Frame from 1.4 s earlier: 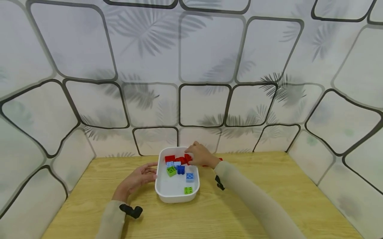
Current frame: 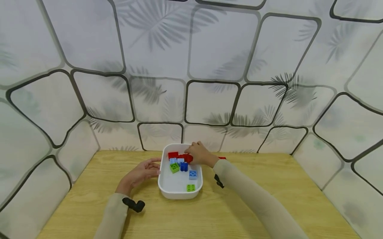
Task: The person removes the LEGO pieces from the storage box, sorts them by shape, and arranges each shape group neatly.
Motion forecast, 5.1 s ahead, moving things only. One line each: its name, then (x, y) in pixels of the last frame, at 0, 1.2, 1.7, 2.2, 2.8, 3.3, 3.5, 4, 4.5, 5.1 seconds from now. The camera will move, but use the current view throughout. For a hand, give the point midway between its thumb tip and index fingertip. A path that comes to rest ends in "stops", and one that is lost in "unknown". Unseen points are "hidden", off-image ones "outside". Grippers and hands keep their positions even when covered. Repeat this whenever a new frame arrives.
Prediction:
red LEGO brick: (189, 158) (187, 153) (196, 147) (219, 151) (236, 161) (236, 163) (235, 162) (233, 162) (231, 161) (230, 161)
right hand: (187, 158) (185, 153) (194, 147) (217, 150) (233, 161) (234, 163) (233, 163) (231, 162) (230, 161) (228, 161)

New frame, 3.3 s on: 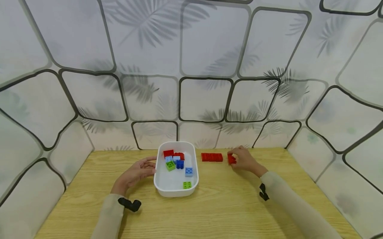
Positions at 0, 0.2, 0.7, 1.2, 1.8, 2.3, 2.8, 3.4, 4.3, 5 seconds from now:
right hand: (230, 159) (229, 159) (227, 159) (225, 157) (224, 157) (222, 155) (209, 150) (185, 149) (180, 156) (180, 156)

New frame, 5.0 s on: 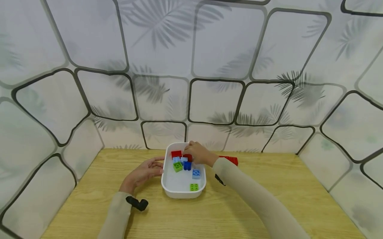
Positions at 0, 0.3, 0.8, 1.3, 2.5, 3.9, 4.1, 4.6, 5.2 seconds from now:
red LEGO brick: (188, 157) (189, 157) (191, 158) (191, 158) (190, 158) (196, 148) (202, 147) (221, 148) (245, 155)
right hand: (188, 157) (189, 157) (191, 159) (191, 160) (189, 159) (195, 149) (200, 148) (220, 148) (243, 156)

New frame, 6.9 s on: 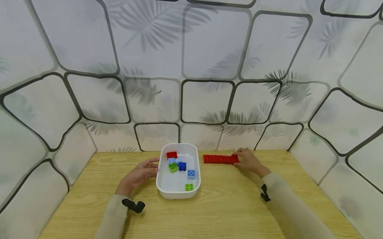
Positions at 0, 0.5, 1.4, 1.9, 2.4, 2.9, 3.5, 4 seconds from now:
right hand: (233, 159) (233, 159) (217, 151) (201, 149) (183, 149) (176, 153) (172, 155) (174, 155)

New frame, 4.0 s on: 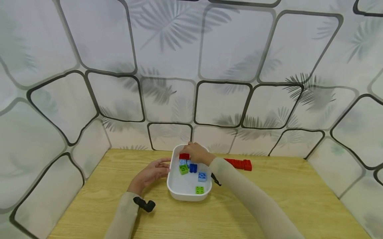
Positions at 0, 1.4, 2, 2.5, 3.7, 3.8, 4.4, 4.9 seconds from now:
red LEGO brick: (184, 156) (191, 159) (192, 158) (192, 158) (221, 151) (226, 151) (249, 156) (253, 161)
right hand: (185, 156) (191, 159) (191, 160) (191, 160) (220, 151) (226, 151) (249, 157) (255, 160)

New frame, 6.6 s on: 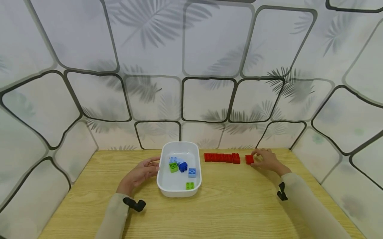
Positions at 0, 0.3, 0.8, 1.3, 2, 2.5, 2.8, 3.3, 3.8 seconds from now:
right hand: (250, 160) (247, 160) (244, 159) (244, 159) (243, 158) (240, 153) (226, 149) (203, 156) (194, 165)

